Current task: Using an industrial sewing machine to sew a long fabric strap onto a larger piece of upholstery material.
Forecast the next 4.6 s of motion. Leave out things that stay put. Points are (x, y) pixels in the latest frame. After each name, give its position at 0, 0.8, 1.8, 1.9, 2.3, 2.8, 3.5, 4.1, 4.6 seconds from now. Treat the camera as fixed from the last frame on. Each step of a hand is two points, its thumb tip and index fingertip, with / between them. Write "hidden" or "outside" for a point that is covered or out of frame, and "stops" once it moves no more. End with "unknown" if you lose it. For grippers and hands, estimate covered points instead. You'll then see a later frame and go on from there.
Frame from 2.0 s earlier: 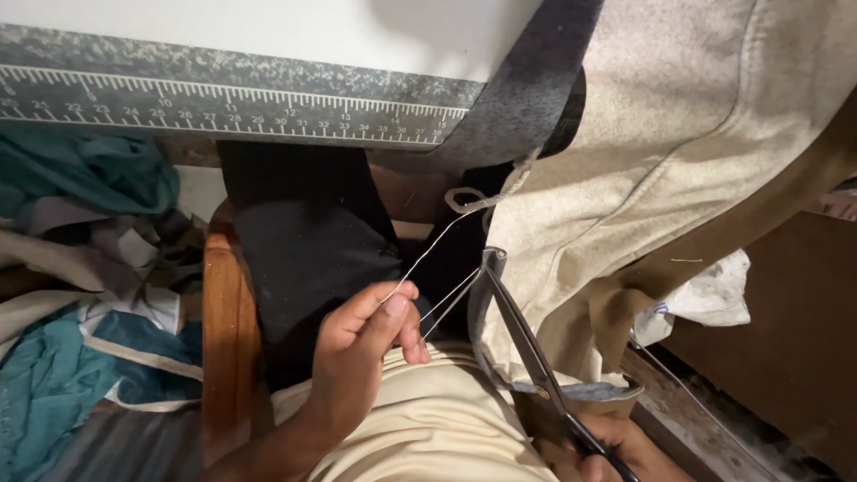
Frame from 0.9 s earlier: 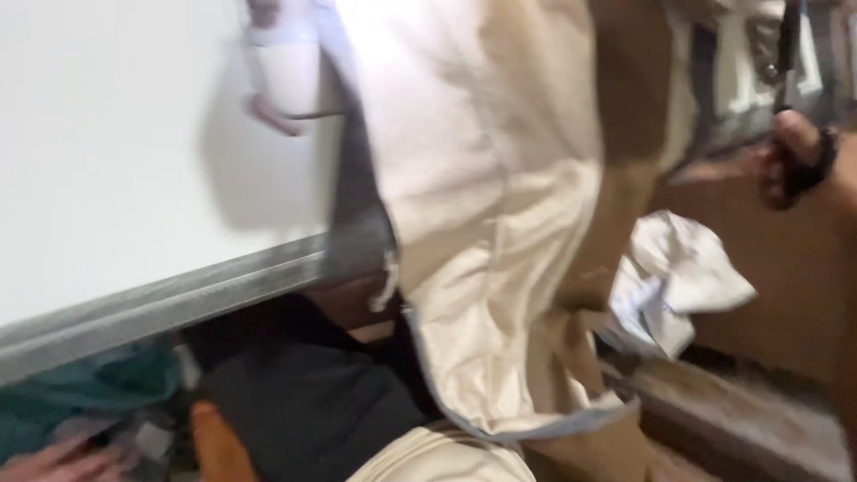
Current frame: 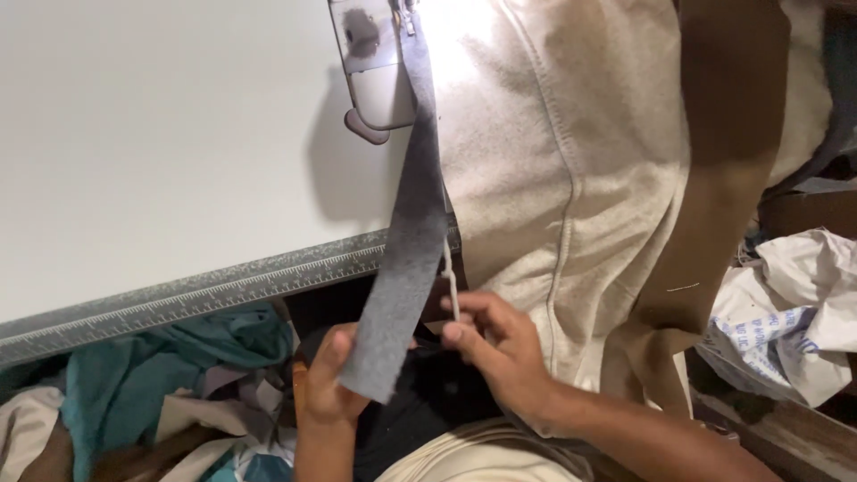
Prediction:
long gray fabric strap: (412, 241) (432, 241) (466, 210) (470, 214) (442, 196) (434, 184) (443, 183) (450, 173) (453, 179)
beige and brown upholstery piece: (589, 187) (580, 202) (586, 158) (589, 159) (575, 161) (578, 134) (569, 133) (581, 136) (590, 139)
left hand: (339, 326)/(394, 322) (421, 368)/(409, 391) (438, 352)/(427, 337) (405, 267)/(398, 241) (426, 246)/(431, 219) (420, 231)/(428, 210) (441, 248)/(442, 225) (386, 123)/(391, 117) (416, 26)/outside
right hand: (450, 332)/(444, 303) (428, 415)/(420, 403) (472, 264)/(500, 256) (470, 264)/(500, 257) (475, 249)/(492, 239) (454, 214)/(453, 165) (467, 189)/(452, 163) (477, 216)/(446, 187) (478, 216)/(444, 185)

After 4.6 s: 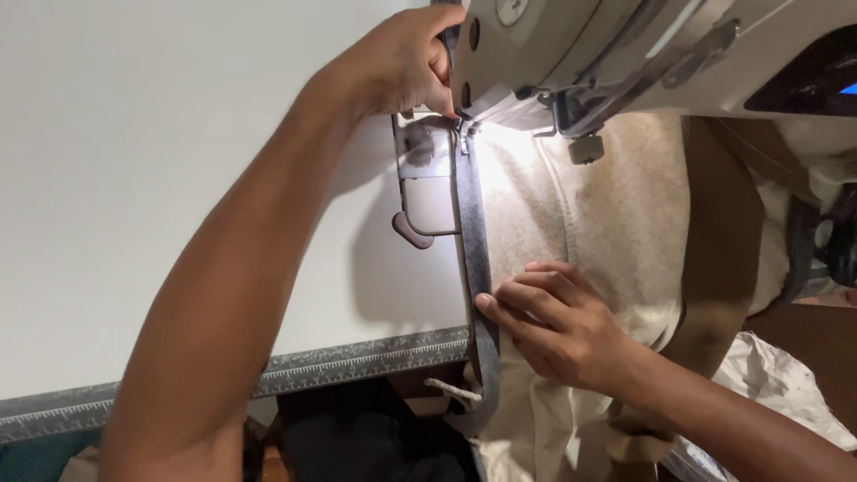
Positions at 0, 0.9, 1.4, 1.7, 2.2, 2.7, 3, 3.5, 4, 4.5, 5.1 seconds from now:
long gray fabric strap: (478, 274) (468, 234) (480, 255) (464, 275) (485, 380) (485, 380) (485, 380) (485, 380) (474, 345) (460, 374) (485, 337)
beige and brown upholstery piece: (609, 241) (606, 236) (622, 338) (581, 339) (590, 334) (608, 346) (585, 368) (617, 377) (617, 377) (603, 368) (615, 353)
white piping cord: (454, 390) (454, 390) (454, 390) (454, 390) (454, 390) (454, 390) (455, 367) (470, 410) (484, 444) (501, 455) (457, 466)
left hand: (450, 114)/(456, 16) (454, 67)/(462, 9) (452, 24)/(448, 30) unknown
right hand: (506, 322)/(480, 295) (504, 284)/(473, 244) (508, 245)/(468, 210) (499, 238)/(455, 211) (628, 329)/(649, 283) (543, 409)/(557, 385) (588, 371)/(590, 307) (560, 438)/(559, 414) (514, 392)/(514, 381) (491, 398)/(509, 385) (509, 398)/(527, 377)

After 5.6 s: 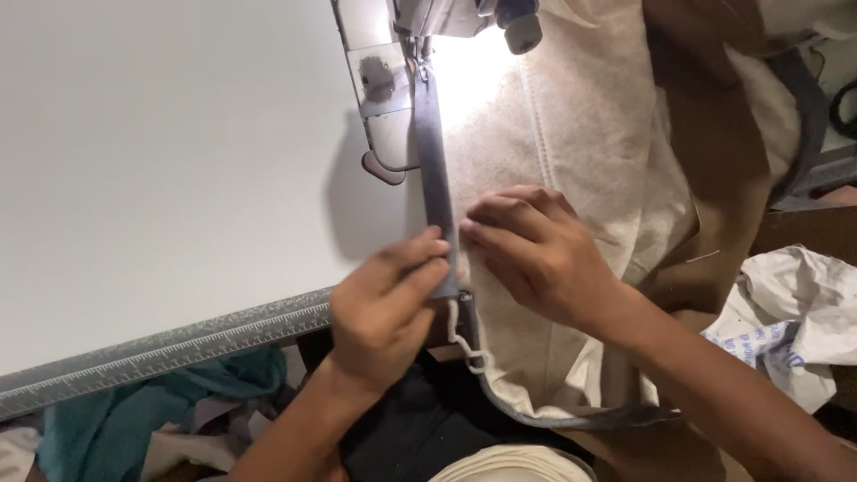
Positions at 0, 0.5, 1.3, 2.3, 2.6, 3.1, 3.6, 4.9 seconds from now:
long gray fabric strap: (435, 187) (422, 175) (399, 165) (428, 168) (420, 153) (420, 136) (433, 156) (436, 136)
beige and brown upholstery piece: (589, 187) (562, 171) (548, 172) (559, 150) (556, 144) (569, 141) (568, 247) (607, 161)
white piping cord: (461, 340) (461, 340) (461, 340) (461, 340) (461, 340) (461, 340) (461, 340) (479, 302)
left hand: (428, 276)/(438, 253) (454, 288)/(456, 266) (449, 292)/(447, 272) (407, 29)/outside (404, 13)/outside outside outside (462, 236)/(452, 219)
right hand: (476, 250)/(469, 225) (482, 241)/(463, 211) (478, 236)/(442, 216) (489, 250)/(449, 221) (491, 238)/(446, 202) (477, 190)/(428, 156) (484, 164)/(421, 129) (482, 215)/(444, 191)

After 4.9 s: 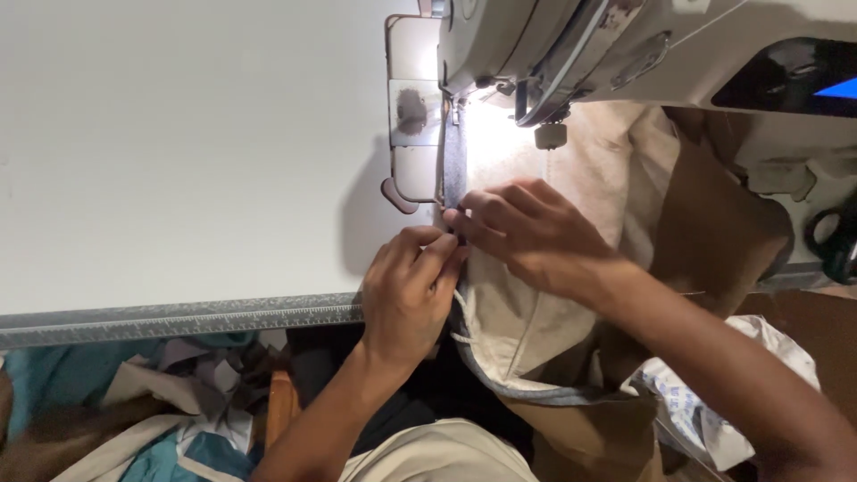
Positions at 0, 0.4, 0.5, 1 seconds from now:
black-handled scissors: (837, 237) (837, 237) (837, 237) outside
beige and brown upholstery piece: (609, 221) (577, 220) (573, 219) (581, 243)
white piping cord: (462, 311) (464, 307) (465, 307) (459, 329)
right hand: (481, 236)/(450, 209) (830, 273)/(828, 265) (854, 274)/outside outside

